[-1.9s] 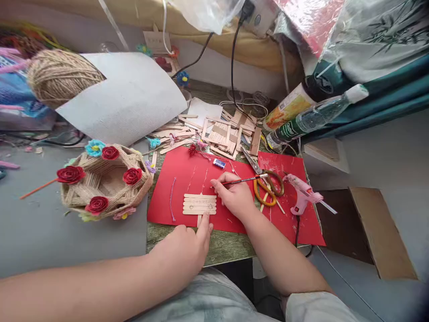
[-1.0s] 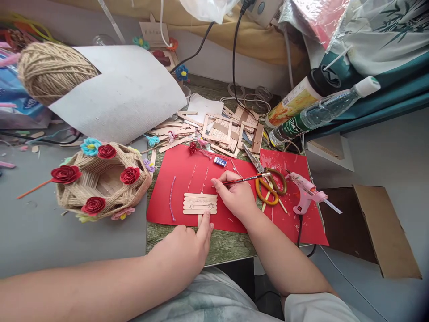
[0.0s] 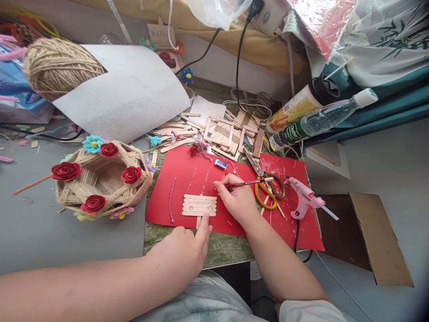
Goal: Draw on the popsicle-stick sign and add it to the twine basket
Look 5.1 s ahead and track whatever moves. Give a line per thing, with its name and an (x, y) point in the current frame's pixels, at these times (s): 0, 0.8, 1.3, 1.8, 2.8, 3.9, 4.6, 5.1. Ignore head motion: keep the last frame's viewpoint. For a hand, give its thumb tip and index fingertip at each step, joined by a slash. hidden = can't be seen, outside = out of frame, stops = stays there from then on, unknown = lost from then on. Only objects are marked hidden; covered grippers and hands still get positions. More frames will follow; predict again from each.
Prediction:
red and black pencil: (243, 183) (244, 183) (244, 183) (244, 182) (245, 182) (253, 180) (252, 174) (251, 173)
right hand: (217, 183)/(222, 191) (216, 181)/(221, 191) (218, 181)/(223, 191) (219, 180)/(223, 190) (219, 179)/(223, 189) (228, 173)/(227, 177) (228, 167)/(226, 176) (229, 165)/(227, 176)

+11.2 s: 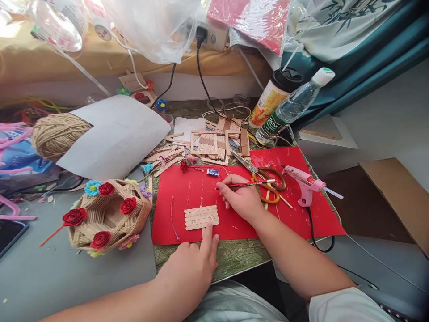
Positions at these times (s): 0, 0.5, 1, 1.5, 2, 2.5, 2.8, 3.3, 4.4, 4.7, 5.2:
red and black pencil: (245, 184) (239, 182) (240, 184) (241, 182) (246, 181) (241, 180) (248, 177) (252, 176) (254, 190) (253, 193) (251, 187)
right hand: (218, 182)/(222, 188) (217, 182)/(222, 191) (217, 183)/(220, 192) (219, 180)/(223, 189) (222, 178)/(225, 185) (218, 180)/(223, 188) (225, 175)/(230, 183) (230, 170)/(230, 175) (228, 186)/(228, 187) (228, 186)/(230, 188) (227, 188)/(232, 194)

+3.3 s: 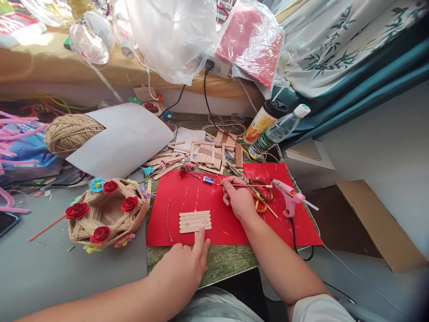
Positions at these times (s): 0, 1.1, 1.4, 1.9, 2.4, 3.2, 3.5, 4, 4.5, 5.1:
red and black pencil: (244, 185) (245, 199) (245, 201) (243, 196) (241, 197) (243, 200) (242, 200) (243, 199) (250, 198) (248, 196)
right hand: (226, 179)/(225, 183) (223, 193)/(223, 195) (223, 193)/(225, 195) (222, 194)/(225, 201) (221, 193)/(224, 201) (225, 195)/(226, 203) (223, 194)/(225, 203) (225, 192)/(226, 201) (231, 191)/(230, 199) (230, 190)/(229, 198)

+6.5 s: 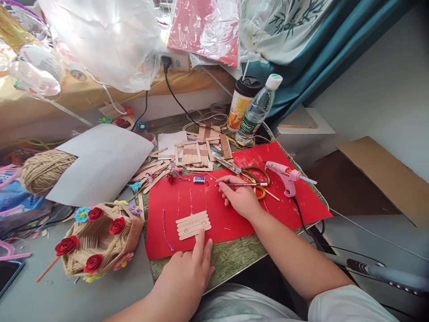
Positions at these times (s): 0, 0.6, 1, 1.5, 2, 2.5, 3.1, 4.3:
red and black pencil: (241, 185) (244, 183) (246, 183) (243, 181) (255, 182) (248, 192) stops
right hand: (220, 183)/(219, 186) (222, 181)/(225, 188) (225, 180)/(228, 189) (223, 181)/(227, 190) (231, 180)/(230, 185) (232, 184)/(230, 191) stops

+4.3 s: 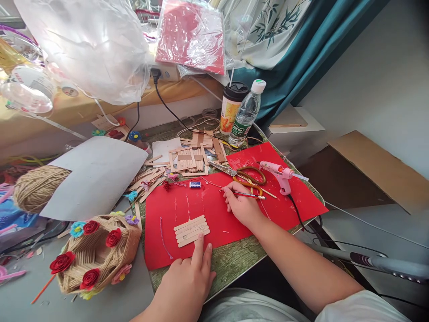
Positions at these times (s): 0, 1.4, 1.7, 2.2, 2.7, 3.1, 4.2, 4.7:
red and black pencil: (242, 194) (243, 194) (251, 194) (245, 193) stops

